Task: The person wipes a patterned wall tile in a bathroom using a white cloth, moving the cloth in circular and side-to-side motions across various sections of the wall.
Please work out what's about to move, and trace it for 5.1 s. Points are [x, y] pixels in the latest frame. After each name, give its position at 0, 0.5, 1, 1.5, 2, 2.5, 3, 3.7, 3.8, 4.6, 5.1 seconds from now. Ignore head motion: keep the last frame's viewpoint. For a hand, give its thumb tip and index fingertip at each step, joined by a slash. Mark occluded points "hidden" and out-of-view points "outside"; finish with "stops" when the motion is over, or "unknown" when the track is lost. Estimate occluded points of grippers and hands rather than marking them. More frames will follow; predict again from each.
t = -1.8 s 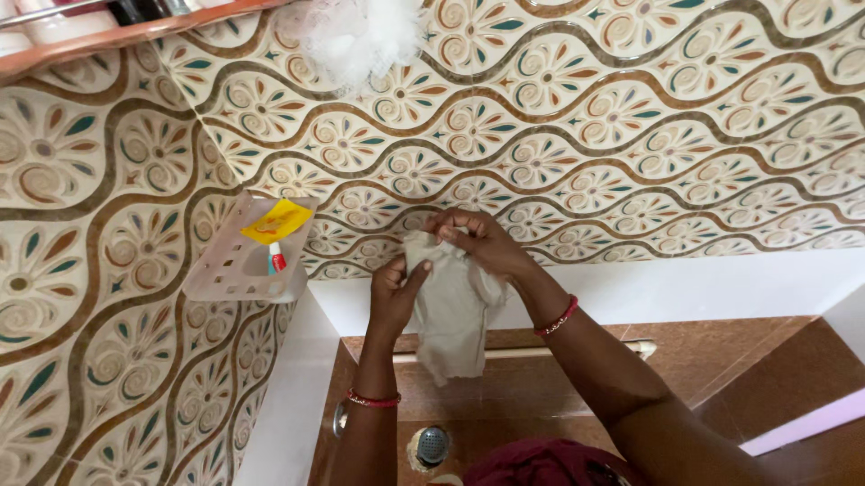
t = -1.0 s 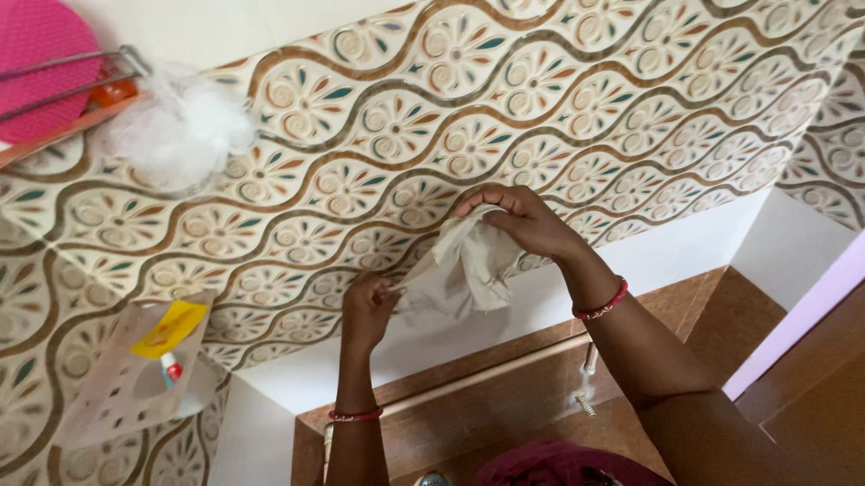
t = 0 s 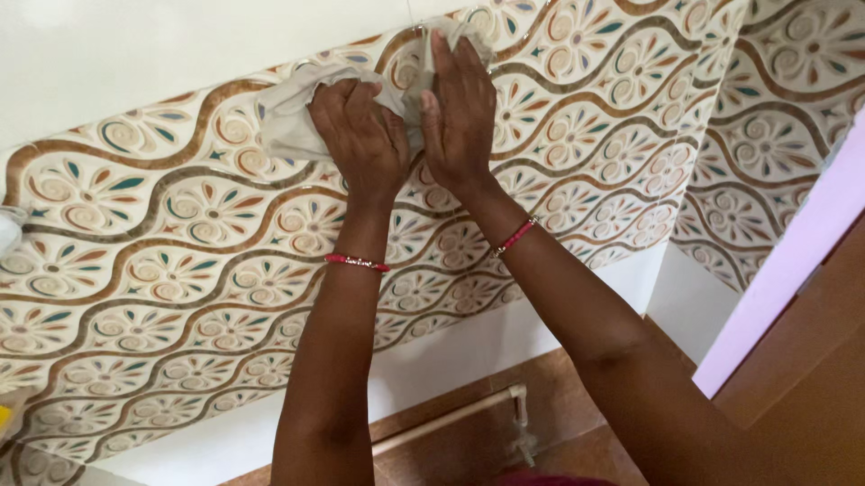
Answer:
off-white cleaning cloth: [389, 97] [367, 94] [358, 92] [377, 108] [367, 113] [353, 113] [370, 127] [367, 148] [373, 150] [344, 176] [356, 182]
left hand: [386, 109]/[370, 80] [397, 125]/[390, 82] [391, 123]/[371, 78] [386, 129]/[379, 113] [392, 130]/[372, 118] [366, 127]/[339, 103] [387, 138]/[323, 124] [365, 155]/[309, 131] [376, 164]/[320, 148] [380, 194]/[329, 172] [334, 206]/[288, 197]
right hand: [426, 94]/[442, 38] [406, 137]/[406, 100] [396, 134]/[390, 78] [399, 127]/[420, 61] [413, 136]/[406, 99] [393, 155]/[380, 99] [376, 145]/[403, 51] [394, 186]/[420, 96] [387, 179]/[425, 90] [361, 222]/[343, 141] [383, 196]/[412, 125]

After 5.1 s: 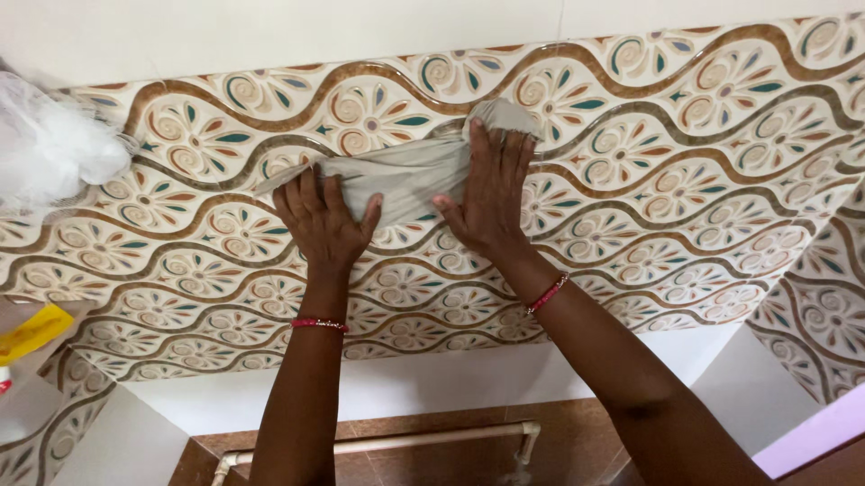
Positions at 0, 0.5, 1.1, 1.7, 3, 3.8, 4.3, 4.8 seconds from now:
off-white cleaning cloth: [406, 173] [390, 147] [373, 171] [335, 148] [248, 159] [218, 177] [282, 188] [378, 139]
left hand: [377, 192]/[331, 173] [404, 206]/[349, 193] [367, 194]/[313, 174] [362, 215]/[309, 189] [310, 223]/[254, 195] [326, 227]/[270, 196] [312, 224]/[243, 203] [370, 197]/[316, 163]
right hand: [431, 196]/[481, 123] [376, 151]/[432, 56] [399, 205]/[424, 127] [306, 119]/[352, 34] [183, 142]/[227, 8] [207, 241]/[200, 144] [290, 207]/[275, 124] [396, 135]/[431, 29]

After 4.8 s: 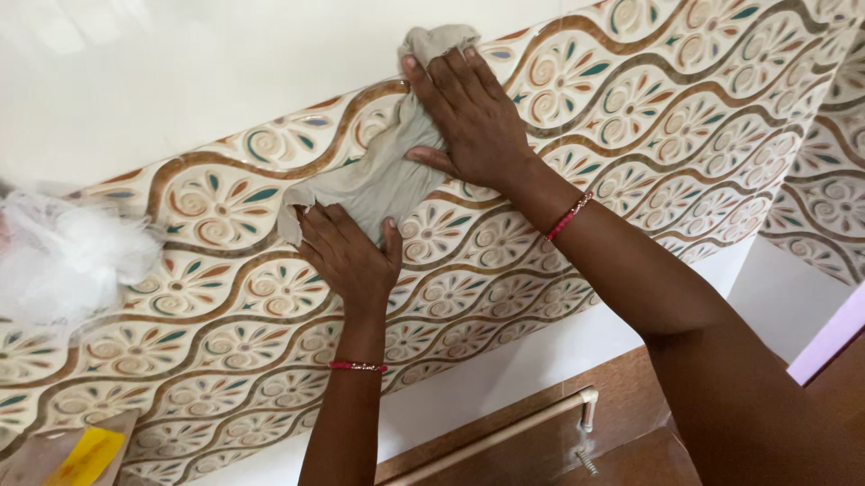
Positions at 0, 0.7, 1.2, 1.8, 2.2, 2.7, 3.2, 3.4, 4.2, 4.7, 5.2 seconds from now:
off-white cleaning cloth: [384, 165] [550, 55] [620, 15] outside [685, 47] [669, 128] [671, 168] [672, 185] [660, 218] [656, 219] [665, 209]
left hand: [386, 217]/[330, 202] [536, 117]/[485, 71] [606, 79]/[565, 21] [668, 56]/outside [662, 101]/[647, 38] [641, 172]/[626, 127] [647, 205]/[631, 169] [653, 217]/[639, 184] [645, 240]/[646, 205] [648, 249]/[654, 212] [648, 242]/[650, 206]
right hand: [402, 156]/[412, 59] [584, 36]/outside outside outside [728, 38]/outside [700, 122]/[766, 78] [700, 164]/[757, 129] [703, 185]/[754, 154] [681, 227]/[712, 211] [694, 203]/[725, 212] [712, 170]/[756, 163]

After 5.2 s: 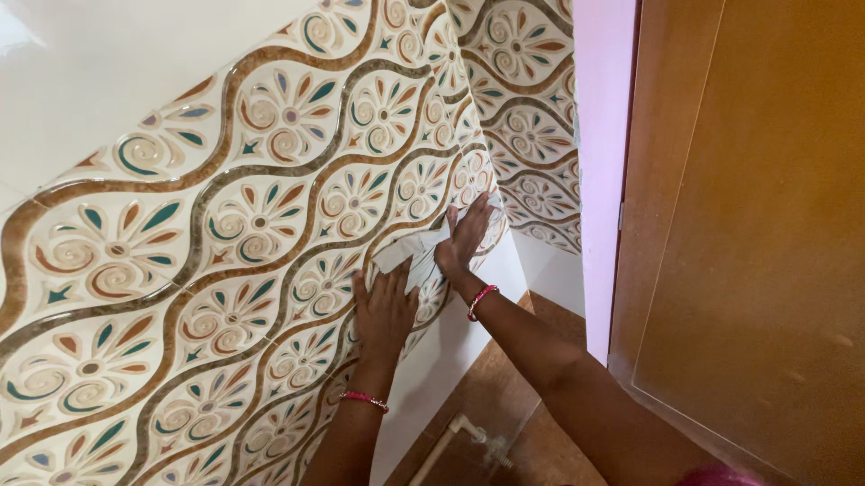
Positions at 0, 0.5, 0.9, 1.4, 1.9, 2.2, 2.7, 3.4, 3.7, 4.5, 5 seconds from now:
off-white cleaning cloth: [424, 251] [378, 187] [334, 136] [246, 171] [112, 255] [48, 309] [52, 317] [222, 210] [279, 168] [434, 190] [464, 241]
left hand: [415, 288]/[403, 255] [374, 238]/[350, 197] [336, 194]/[288, 133] [256, 212]/[167, 173] [143, 288]/[32, 277] [100, 336]/outside [99, 348]/[3, 358] [245, 267]/[152, 229] [300, 236]/[218, 188] [421, 250]/[403, 200] [443, 286]/[441, 244]
right hand: [453, 206]/[486, 192] [403, 119]/[444, 83] [357, 39]/outside [264, 102]/[290, 6] [114, 218]/[114, 99] [37, 298]/[2, 180] [66, 339]/[4, 239] [241, 157]/[271, 70] [308, 95]/[351, 18] [471, 140]/[516, 105] [496, 214]/[533, 193]

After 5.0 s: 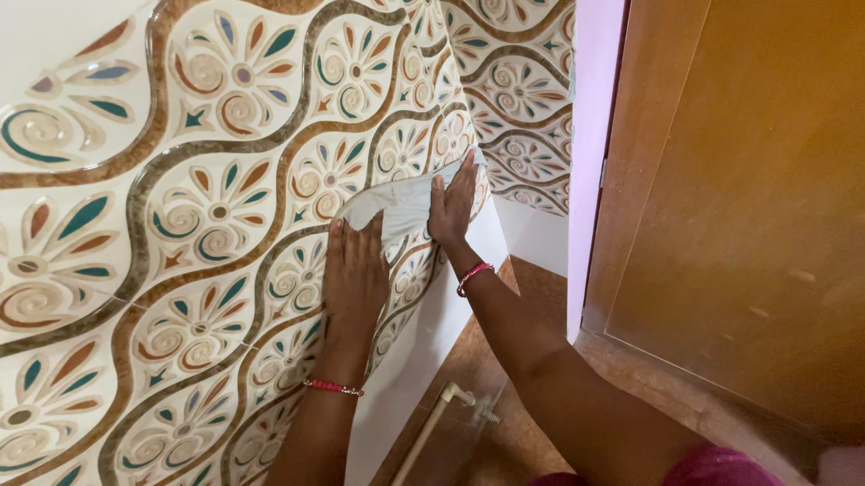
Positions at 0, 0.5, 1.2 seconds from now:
off-white cleaning cloth: [403, 205] [401, 248] [284, 257]
left hand: [382, 255]/[375, 209] [380, 286]/[372, 251] [243, 339]/[222, 305]
right hand: [436, 175]/[474, 152] [427, 238]/[459, 225] [296, 192]/[350, 148]

